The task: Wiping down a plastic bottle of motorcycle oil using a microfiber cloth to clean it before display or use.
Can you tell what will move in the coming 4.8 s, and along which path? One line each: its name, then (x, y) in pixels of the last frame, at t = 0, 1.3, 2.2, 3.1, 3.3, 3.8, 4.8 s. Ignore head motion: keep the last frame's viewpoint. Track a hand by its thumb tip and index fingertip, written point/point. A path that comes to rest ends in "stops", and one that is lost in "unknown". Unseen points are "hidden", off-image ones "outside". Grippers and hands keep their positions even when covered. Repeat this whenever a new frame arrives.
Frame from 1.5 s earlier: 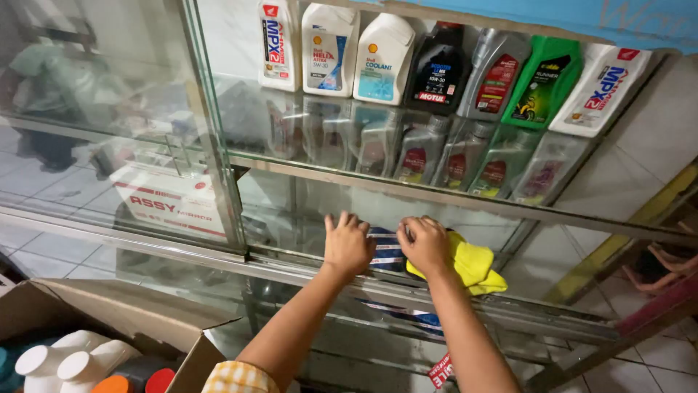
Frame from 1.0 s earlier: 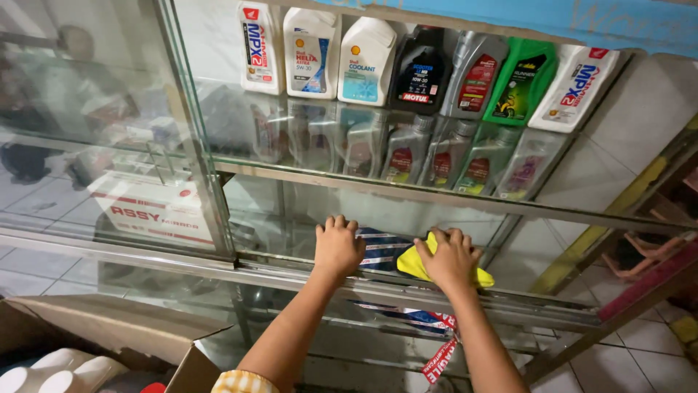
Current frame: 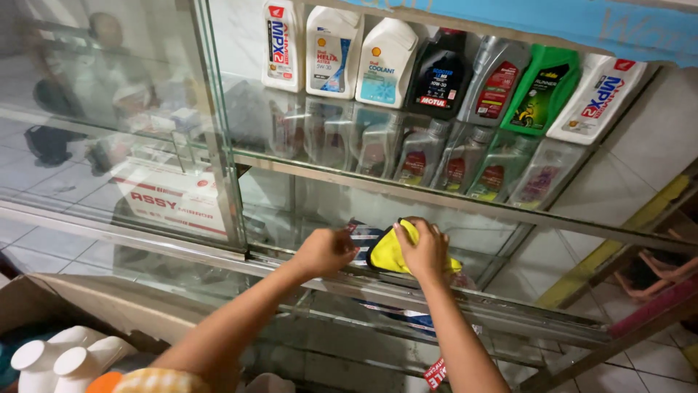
yellow and black microfiber cloth: (406, 251) (397, 270) (402, 272) (409, 274) (411, 274) (433, 274) (430, 315)
white Shell Helix oil bottle: (94, 360) (74, 379) (89, 354) (136, 265) (206, 277) (351, 274) (394, 289)
left hand: (353, 254)/(345, 254) (60, 379)/(68, 350) (81, 349)/(70, 336) (124, 310)/(124, 268) (187, 297)/(196, 246) (335, 257)/(349, 206) (390, 313)/(373, 245)
right hand: (396, 227)/(408, 223) (373, 269)/(385, 256) (374, 272)/(385, 255) (378, 272)/(391, 255) (378, 272)/(392, 256) (425, 265)/(425, 252) (404, 322)/(414, 277)

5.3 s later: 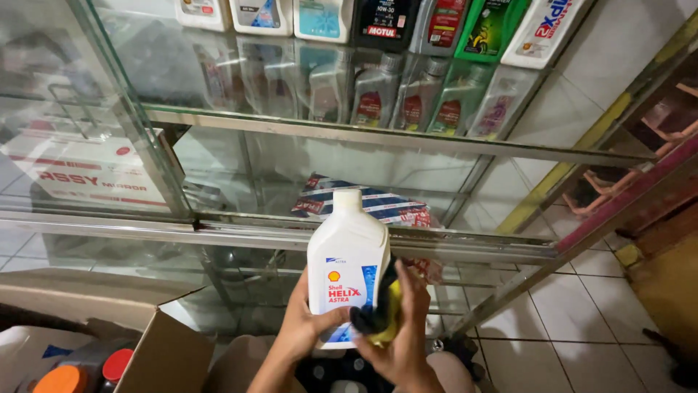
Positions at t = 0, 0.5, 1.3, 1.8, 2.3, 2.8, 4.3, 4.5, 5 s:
yellow and black microfiber cloth: (383, 306) (371, 302) (365, 263) (375, 317) (380, 332) (423, 305) (375, 343) (380, 331) (380, 350)
white Shell Helix oil bottle: (348, 273) (341, 271) (353, 293) (339, 279) (344, 288) (369, 313) (348, 298) (349, 303) (348, 310)
left hand: (347, 317)/(333, 265) (347, 325)/(328, 265) (353, 338)/(343, 283) (335, 328)/(324, 270) (347, 317)/(326, 270) (373, 339)/(352, 289) (336, 309)/(328, 294) (341, 316)/(334, 302) (331, 317)/(330, 304)
right hand: (356, 321)/(397, 262) (364, 301)/(393, 257) (327, 297)/(323, 260) (360, 321)/(367, 287) (366, 333)/(384, 298) (417, 309)/(414, 288) (349, 351)/(386, 308) (346, 360)/(365, 312) (364, 358)/(374, 312)

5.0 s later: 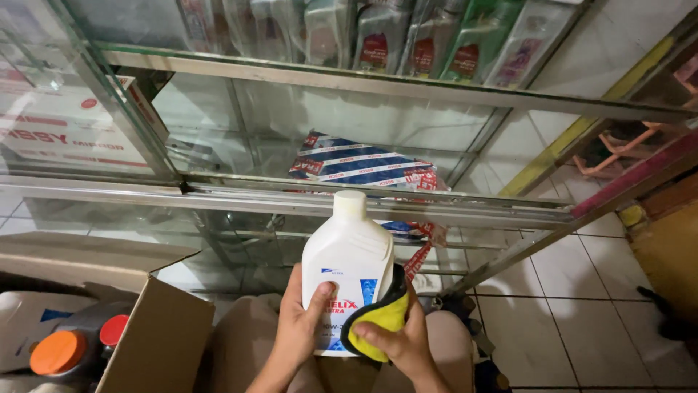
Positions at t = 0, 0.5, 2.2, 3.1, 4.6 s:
yellow and black microfiber cloth: (381, 321) (389, 322) (393, 319) (415, 317) (379, 329)
white Shell Helix oil bottle: (347, 278) (351, 274) (350, 314) (359, 311) (336, 281)
left hand: (329, 287)/(327, 272) (329, 281)/(332, 261) (358, 354)/(356, 283) (369, 354)/(348, 279) (355, 315)/(318, 262)
right hand: (363, 329)/(375, 281) (370, 319)/(384, 286) (369, 339)/(395, 280) (400, 327)/(405, 285) (360, 339)/(362, 298)

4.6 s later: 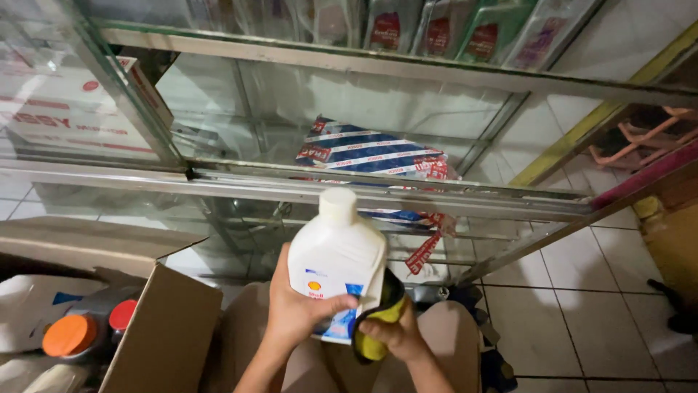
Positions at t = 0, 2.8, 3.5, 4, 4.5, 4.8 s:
yellow and black microfiber cloth: (381, 319) (405, 264) (417, 190) (400, 238) (403, 238) (431, 210)
white Shell Helix oil bottle: (337, 271) (358, 138) (360, 187) (358, 197) (365, 201) (375, 214)
left hand: (356, 305)/(319, 250) (363, 169)/(317, 115) (349, 230)/(325, 168) (341, 219)/(325, 169) (346, 224)/(326, 170) (356, 231)/(342, 175)
right hand: (361, 328)/(364, 287) (409, 263)/(396, 250) (376, 204)/(393, 145) (393, 224)/(393, 207) (374, 241)/(412, 194) (411, 195)/(416, 179)

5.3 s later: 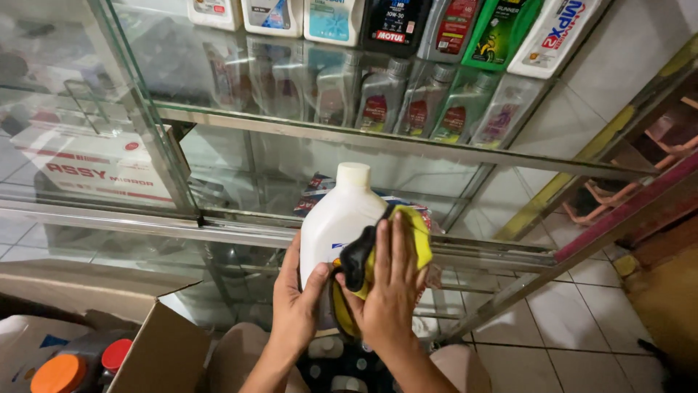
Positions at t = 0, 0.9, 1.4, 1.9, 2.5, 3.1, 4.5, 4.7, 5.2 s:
yellow and black microfiber cloth: (382, 260) (392, 309) (418, 283) (385, 260) (394, 226) (415, 230) (400, 292) stops
white Shell Helix oil bottle: (342, 249) (357, 249) (374, 234) (363, 240) (352, 258) (361, 251) (367, 246) (374, 244) (337, 267)
left hand: (325, 269)/(309, 230) (324, 260)/(325, 225) (367, 308)/(353, 259) (354, 303)/(347, 258) (349, 308)/(336, 262) (359, 310)/(343, 264) (353, 312)/(345, 271) (358, 313)/(345, 263) (328, 280)/(323, 267)
right hand: (336, 273)/(384, 225) (373, 302)/(381, 269) (417, 272)/(418, 262) (354, 282)/(379, 228) (362, 249)/(360, 216) (389, 244)/(405, 208) (378, 288)/(384, 266) (380, 291)/(388, 264) (381, 298)/(392, 269)

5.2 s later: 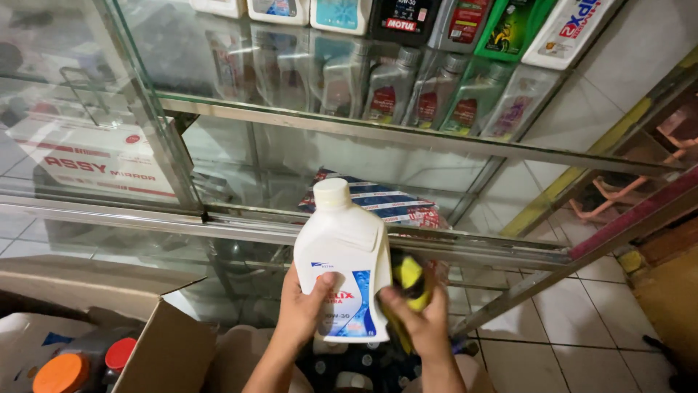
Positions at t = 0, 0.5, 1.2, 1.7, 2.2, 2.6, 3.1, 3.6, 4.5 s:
yellow and black microfiber cloth: (407, 293) (390, 296) (466, 256) (421, 278) (395, 269) (416, 284) (433, 290) (426, 305) (407, 324)
white Shell Helix oil bottle: (341, 265) (349, 269) (383, 298) (378, 297) (366, 307) (373, 290) (380, 314) (380, 302) (359, 272)
left hand: (333, 278)/(328, 265) (344, 282)/(339, 268) (386, 319)/(371, 281) (385, 324)/(364, 292) (353, 312)/(346, 286) (381, 319)/(360, 287) (374, 331)/(370, 287) (372, 315)/(363, 269) (344, 281)/(343, 270)
right hand: (386, 296)/(397, 266) (399, 292)/(415, 234) (482, 276)/(485, 250) (402, 266)/(426, 253) (343, 304)/(359, 260) (404, 308)/(413, 280) (425, 312)/(410, 252) (398, 303)/(429, 261) (395, 314)/(398, 289)

